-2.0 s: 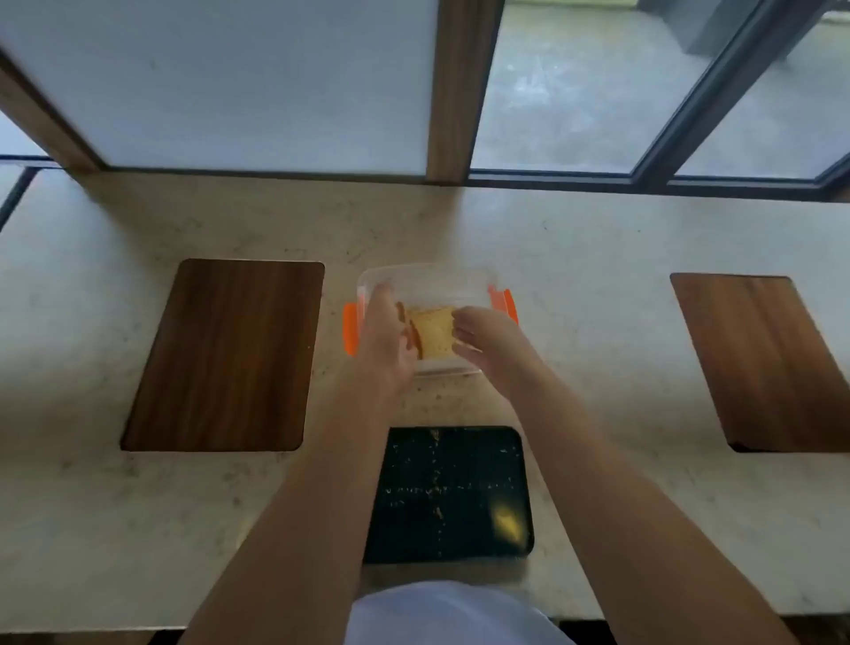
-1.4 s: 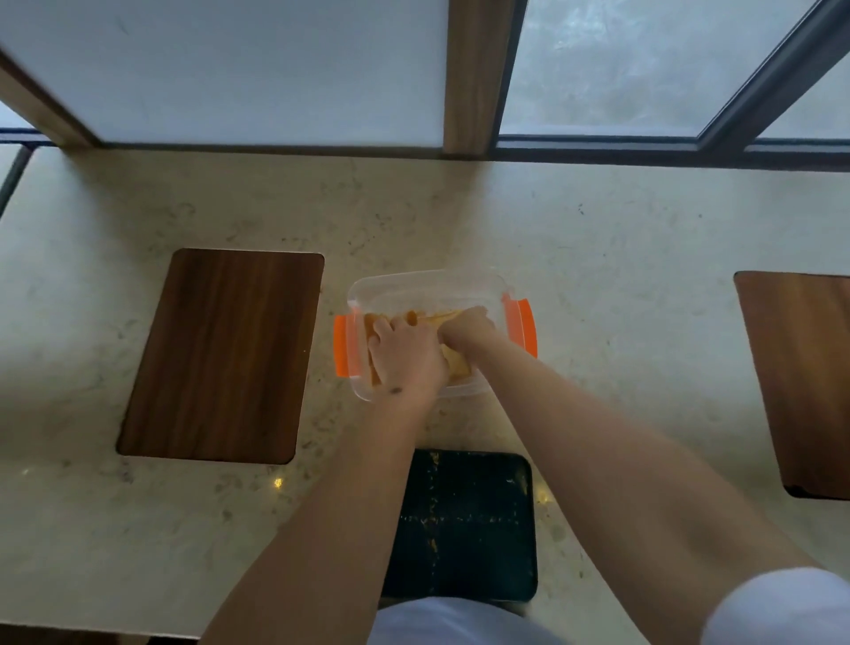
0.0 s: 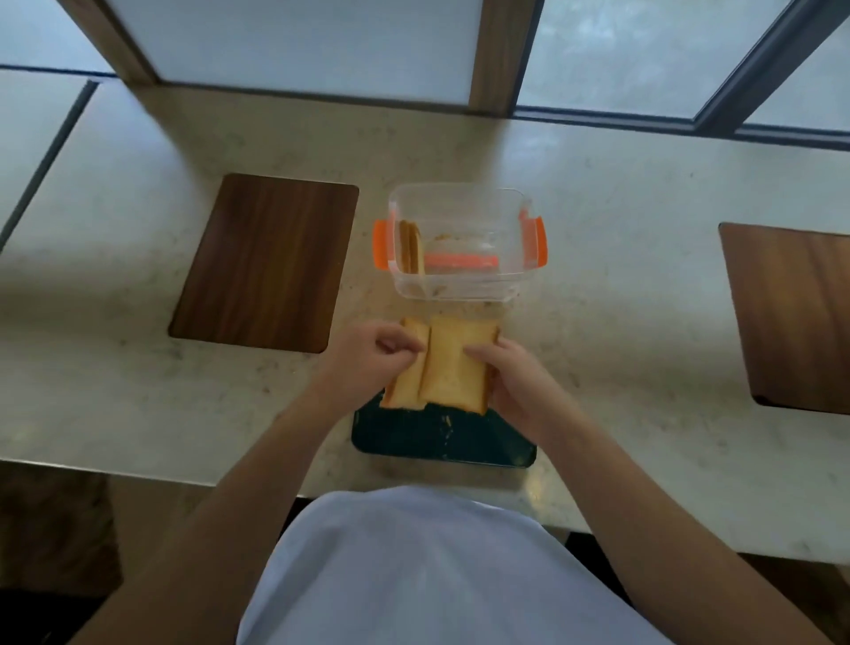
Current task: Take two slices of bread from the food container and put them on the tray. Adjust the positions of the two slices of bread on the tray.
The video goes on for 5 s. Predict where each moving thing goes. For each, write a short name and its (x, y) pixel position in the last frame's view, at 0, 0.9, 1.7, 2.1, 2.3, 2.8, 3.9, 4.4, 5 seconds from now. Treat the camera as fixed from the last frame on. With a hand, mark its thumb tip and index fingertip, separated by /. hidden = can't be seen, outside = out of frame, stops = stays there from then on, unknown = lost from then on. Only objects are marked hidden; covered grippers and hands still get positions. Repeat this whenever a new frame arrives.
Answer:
slice of bread: (460, 363) (397, 364) (392, 372) (392, 367) (398, 363) stops
slice of bread: (406, 366) (317, 408) (321, 396) (320, 398) (326, 397) (405, 416) (394, 427) stops
dark green tray: (445, 426) (445, 426) (445, 426) (445, 426) (445, 426) (445, 426) (446, 401) stops
left hand: (415, 354)/(425, 350) (305, 418)/(288, 399) (307, 400)/(294, 386) (307, 402)/(289, 387) (317, 406)/(289, 379) (378, 419)/(370, 405) (360, 397)/(345, 382) (376, 406)/(373, 417) (379, 361)/(362, 349)
right hand: (460, 346)/(456, 335) (407, 377)/(407, 378) (397, 399)/(409, 407) (379, 375)/(383, 382) (382, 378)/(384, 393) (436, 417)/(429, 409) (512, 411)/(523, 392) (518, 410)/(522, 405) (510, 348)/(519, 332)

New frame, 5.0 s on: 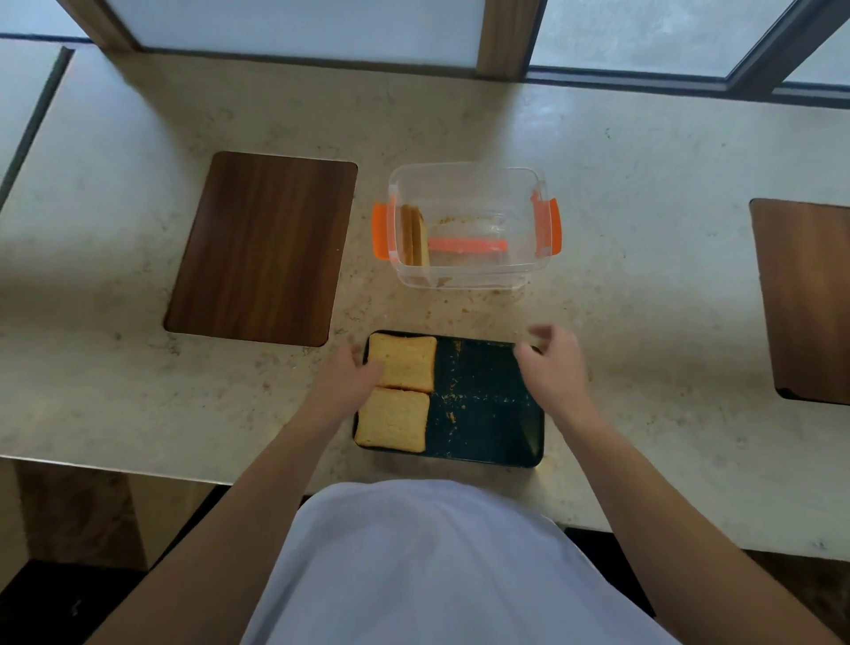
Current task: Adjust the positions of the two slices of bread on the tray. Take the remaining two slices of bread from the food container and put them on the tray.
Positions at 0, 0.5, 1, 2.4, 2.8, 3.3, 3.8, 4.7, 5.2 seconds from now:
slice of bread: (417, 235) (426, 242) (449, 245) (489, 385) (514, 404) (516, 388) (504, 377) stops
slice of bread: (406, 234) (423, 238) (441, 242) (465, 383) (427, 390) (387, 367) (413, 389) (445, 404) (508, 432)
left hand: (381, 359)/(363, 344) (423, 179)/(438, 196) (449, 207)/(455, 210) (469, 371)/(459, 347) (417, 403)/(399, 364) (382, 381)/(372, 355) (402, 397)/(397, 374) (430, 416)/(414, 378) (474, 429)/(468, 411)
right hand: (519, 345)/(530, 327) (414, 234)/(439, 243) (444, 244)/(438, 248) (478, 391)/(478, 378) (521, 412)/(526, 406) (517, 403)/(517, 404) (509, 405)/(502, 403) (498, 413)/(484, 413) (538, 419)/(537, 409)

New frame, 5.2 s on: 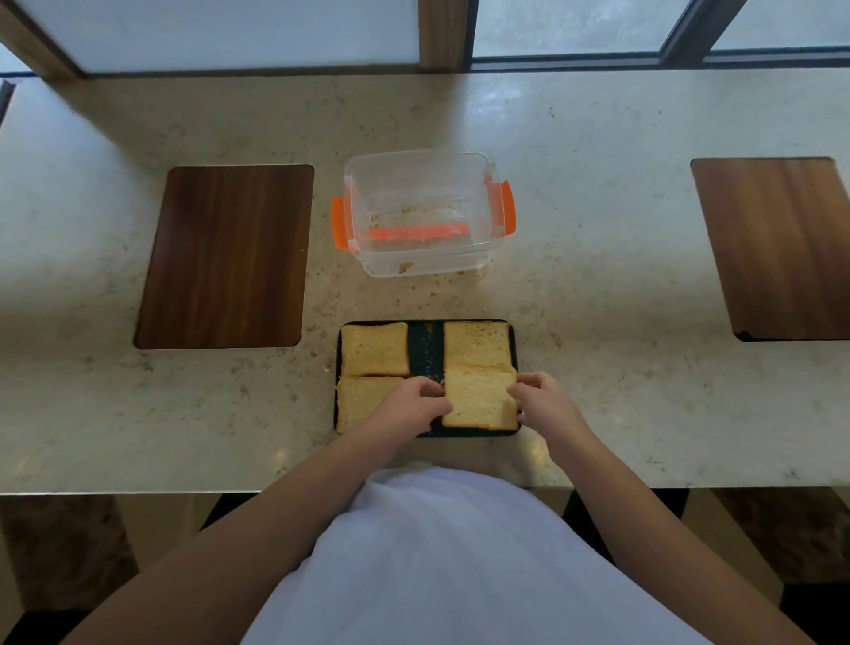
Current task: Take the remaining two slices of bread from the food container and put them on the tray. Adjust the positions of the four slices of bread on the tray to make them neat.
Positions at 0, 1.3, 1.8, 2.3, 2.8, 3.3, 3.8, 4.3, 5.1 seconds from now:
slice of bread: (365, 402) (365, 402) (365, 402) (356, 405) (373, 404) (373, 404) (377, 402) (385, 405) (383, 404)
left hand: (450, 403)/(444, 388) (451, 403)/(451, 399) (345, 383)/(347, 374) (345, 384)/(355, 378) (352, 357)/(350, 361) (375, 350)/(375, 351) (355, 380)/(353, 373) (363, 389)/(359, 379) (365, 360)/(361, 350)
right hand: (512, 386)/(511, 379) (503, 404)/(508, 413) (439, 375)/(439, 374) (399, 386)/(407, 380) (401, 365)/(405, 360) (415, 364)/(419, 359) (406, 395)/(414, 390) (417, 399)/(422, 396) (406, 367)/(422, 355)

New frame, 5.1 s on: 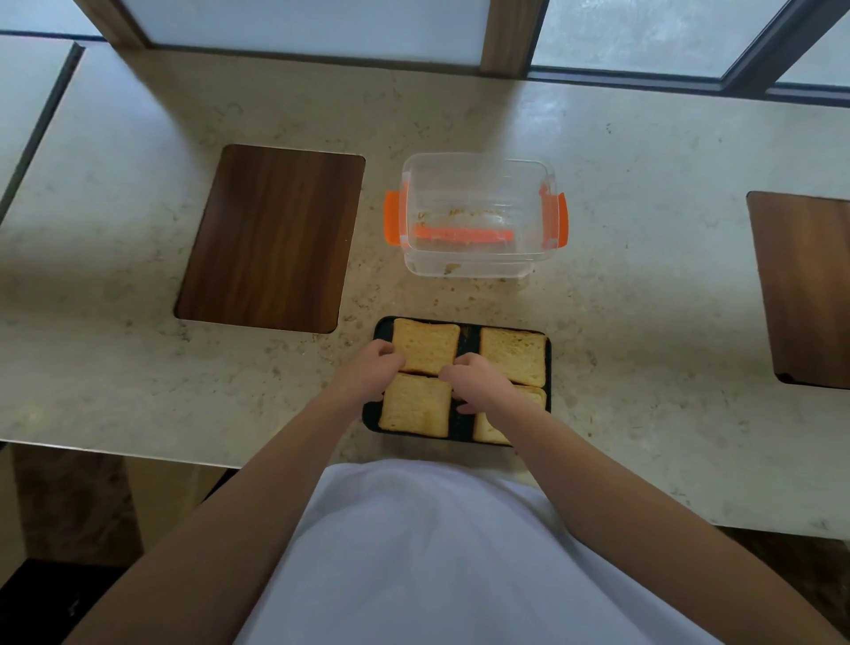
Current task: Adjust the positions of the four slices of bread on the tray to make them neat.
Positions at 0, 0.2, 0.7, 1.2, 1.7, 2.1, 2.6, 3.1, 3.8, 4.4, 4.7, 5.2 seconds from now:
left hand: (402, 357)/(395, 346) (399, 358)/(398, 350) (454, 359)/(462, 353) (506, 363)/(484, 346) (497, 356)/(479, 345) (489, 396)/(475, 379) (483, 405)/(475, 397) (475, 401)/(465, 393) (396, 357)/(392, 349) (485, 363)/(474, 358) (490, 356)/(472, 356) (495, 357)/(478, 358)
right hand: (442, 369)/(456, 358) (442, 370)/(455, 359) (533, 372)/(546, 354) (526, 370)/(540, 354) (520, 366)/(533, 353) (534, 398)/(546, 385) (530, 398)/(538, 391) (519, 398)/(524, 394) (447, 372)/(453, 365) (516, 371)/(524, 367) (516, 376)/(529, 376) (522, 376)/(529, 378)

